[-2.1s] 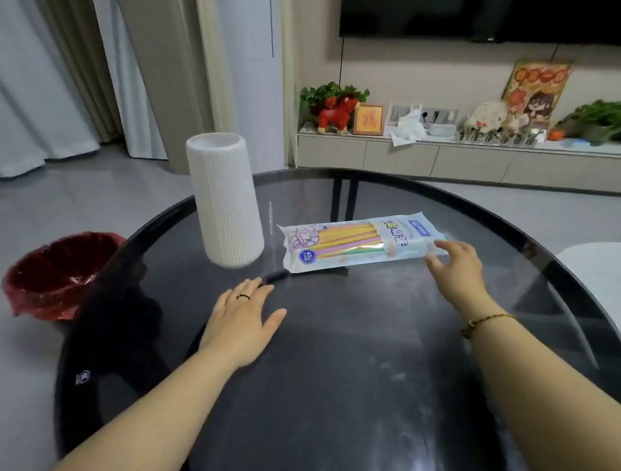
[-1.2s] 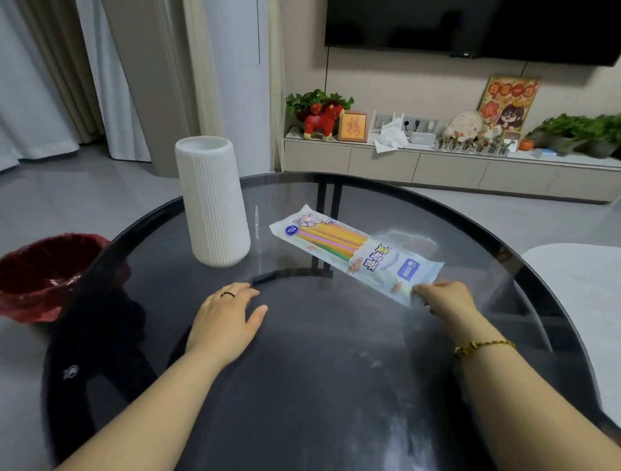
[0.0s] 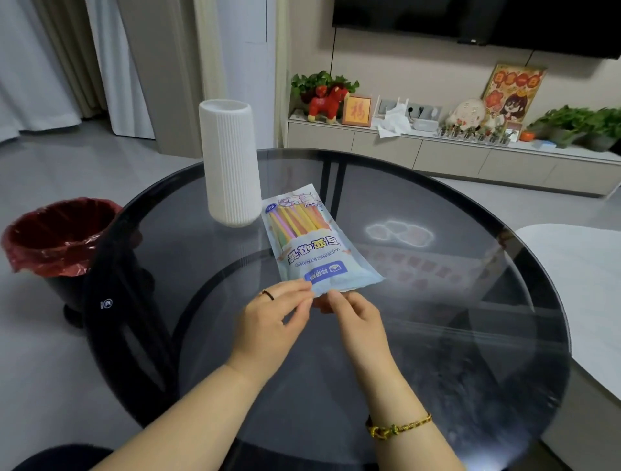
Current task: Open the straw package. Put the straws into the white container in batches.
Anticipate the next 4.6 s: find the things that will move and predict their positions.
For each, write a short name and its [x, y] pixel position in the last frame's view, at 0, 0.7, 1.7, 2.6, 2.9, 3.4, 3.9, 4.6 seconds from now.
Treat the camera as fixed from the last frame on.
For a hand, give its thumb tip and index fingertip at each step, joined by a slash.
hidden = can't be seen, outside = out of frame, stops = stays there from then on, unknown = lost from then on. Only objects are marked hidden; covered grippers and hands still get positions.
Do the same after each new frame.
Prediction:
light blue plastic straw package: [314, 244] [310, 242] [313, 243] [320, 241] [314, 232] [309, 225] [309, 225] [322, 266]
white ribbed container: [231, 164] [231, 164] [231, 164] [231, 164] [231, 164] [231, 162] [213, 181] [154, 217]
left hand: [307, 301]/[310, 291] [312, 303]/[311, 293] [297, 297]/[298, 303] [295, 280]/[301, 281] [290, 266]/[290, 247] [250, 197]/[186, 161] [237, 214]/[183, 177] [280, 293]/[287, 292]
right hand: [326, 288]/[313, 299] [317, 298]/[311, 310] [314, 295]/[305, 322] [348, 293]/[362, 282] [333, 279]/[326, 268] [326, 291]/[325, 281] [332, 273]/[331, 271] [372, 323]/[361, 310]

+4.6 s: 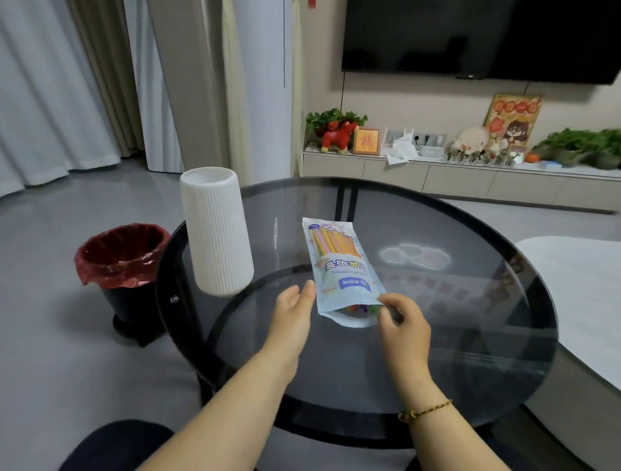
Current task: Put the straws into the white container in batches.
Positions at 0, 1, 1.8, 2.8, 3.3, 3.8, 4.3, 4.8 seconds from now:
light blue plastic straw package: [341, 266] [329, 216] [324, 255] [318, 261] [318, 261] [312, 260] [309, 258] [291, 248]
bunch of straws with green and dark purple: hidden hidden hidden [363, 311] [385, 321] [382, 309] [432, 317] [458, 281]
left hand: [311, 282]/[315, 284] [362, 252]/[343, 239] [342, 259]/[336, 255] [359, 334]/[349, 273] [363, 327]/[348, 274] [345, 300]/[344, 271] [343, 297]/[340, 271] [332, 239]/[338, 219]
right hand: [382, 310]/[373, 299] [399, 286]/[377, 281] [370, 300]/[368, 293] [361, 296]/[358, 304] [375, 313]/[386, 329] [396, 327]/[394, 319] [491, 358]/[503, 363] [547, 291]/[582, 297]

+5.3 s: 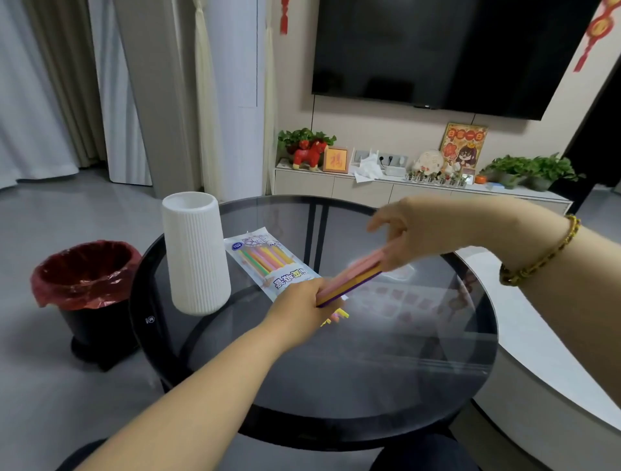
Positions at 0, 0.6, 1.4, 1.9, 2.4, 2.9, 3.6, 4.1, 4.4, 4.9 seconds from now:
bunch of straws with green and dark purple: [340, 285] [298, 258] [289, 191] [252, 104] [215, 179] [198, 198] [192, 192] stops
bunch of yellow and lilac straws: hidden hidden hidden hidden hidden hidden hidden [322, 308] [322, 306] [343, 308]
left hand: [341, 293]/[340, 306] [317, 285]/[308, 290] [256, 279]/[247, 250] [218, 235]/[145, 186] [216, 231]/[177, 196] [216, 232]/[171, 195] [276, 309]/[274, 286] [290, 317]/[290, 291] stops
right hand: [374, 270]/[361, 238] [270, 230]/[275, 238] [263, 178]/[265, 181] [226, 93]/[222, 91] [188, 177]/[189, 181] [186, 186]/[188, 186] [323, 253]/[329, 251] [318, 311]/[326, 313] [319, 301]/[327, 310] [347, 325]/[360, 326]

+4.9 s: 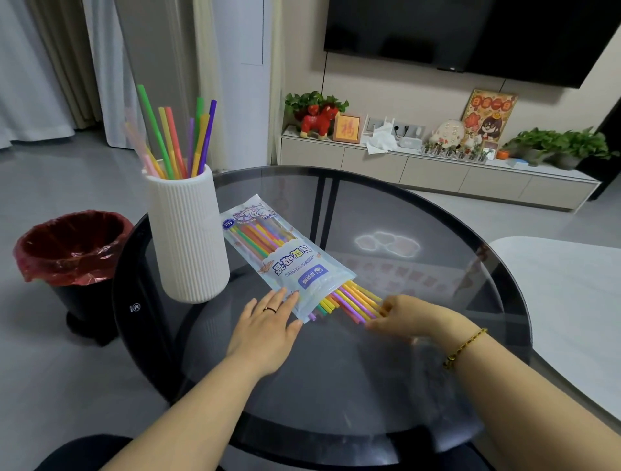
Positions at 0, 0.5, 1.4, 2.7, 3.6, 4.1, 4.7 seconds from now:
light blue plastic straw package: [283, 255] [286, 255] [285, 259] [233, 243] stops
bunch of yellow and lilac straws: [357, 301] [349, 297] [437, 280] [294, 234] [281, 212] [280, 251] [290, 222]
left hand: [297, 311]/[294, 281] [299, 313]/[295, 282] [294, 291]/[290, 267] [313, 258]/[299, 279] [303, 243]/[299, 255] [300, 277]/[296, 291] [292, 282]/[284, 294]
right hand: [361, 322]/[375, 322] [357, 323]/[360, 297] [540, 300]/[544, 306] [279, 179]/[280, 166] [238, 192]/[238, 193] [245, 231]/[240, 235] [245, 227]/[246, 225]

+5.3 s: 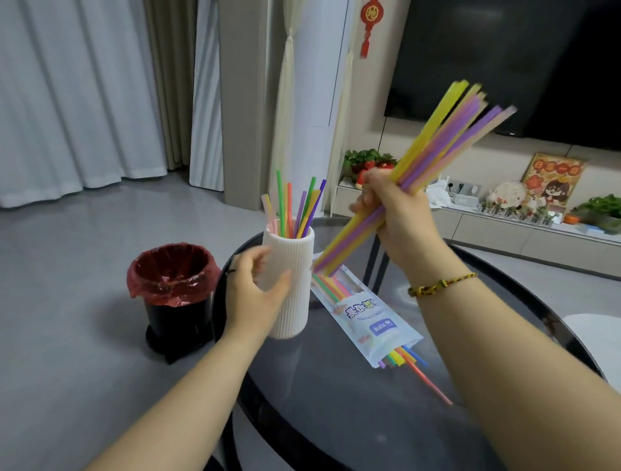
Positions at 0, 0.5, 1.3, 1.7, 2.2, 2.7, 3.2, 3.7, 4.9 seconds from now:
light blue plastic straw package: [356, 306] [356, 306] [356, 306] [356, 306] [356, 306] [371, 298] [370, 301] [367, 300] [361, 306]
bunch of yellow and lilac straws: [408, 180] [337, 169] [293, 218] stops
bunch of straws with blue, red and yellow: hidden hidden hidden hidden [403, 353] [390, 340] [409, 353] [410, 359] [542, 328]
left hand: [289, 269]/[270, 246] [312, 252]/[254, 202] [308, 254]/[282, 226] [299, 307]/[292, 288] [362, 356]/[367, 326] [360, 351]/[364, 322] [361, 351]/[364, 323] [361, 350]/[363, 322] [367, 333]/[366, 313]
right hand: [361, 175]/[362, 182] [307, 168]/[301, 192] [294, 185]/[294, 180] [377, 215]/[373, 207] [390, 362]/[402, 344] [388, 347]/[393, 343] [424, 369]/[434, 373] [397, 361]/[406, 353] [562, 317]/[554, 330]

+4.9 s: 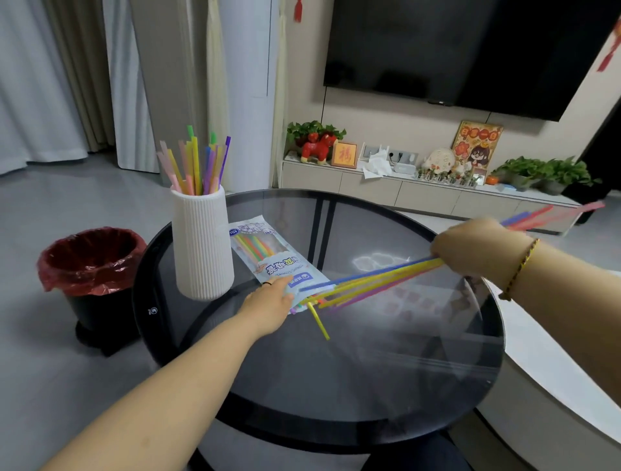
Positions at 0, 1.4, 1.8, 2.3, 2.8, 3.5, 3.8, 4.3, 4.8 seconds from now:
light blue plastic straw package: [275, 261] [246, 246] stops
bunch of straws with blue, red and yellow: [432, 262] [286, 229] [282, 259] [280, 265] [293, 224] [288, 93] [257, 83] [220, 149] [205, 177]
left hand: [289, 289]/[291, 272] [300, 250]/[293, 262] [294, 283]/[290, 294] [292, 300]/[287, 298] [281, 283]/[267, 296] [214, 222]/[147, 173] [225, 215]/[165, 167] [221, 206]/[193, 181] [221, 205]/[186, 173]
right hand: [445, 250]/[441, 263] [251, 205]/[255, 208] [250, 233]/[252, 244] [247, 250]/[247, 247] [254, 229]/[253, 233] [247, 82]/[245, 85] [220, 72]/[215, 74] [190, 100]/[203, 98] [218, 89]/[231, 67]

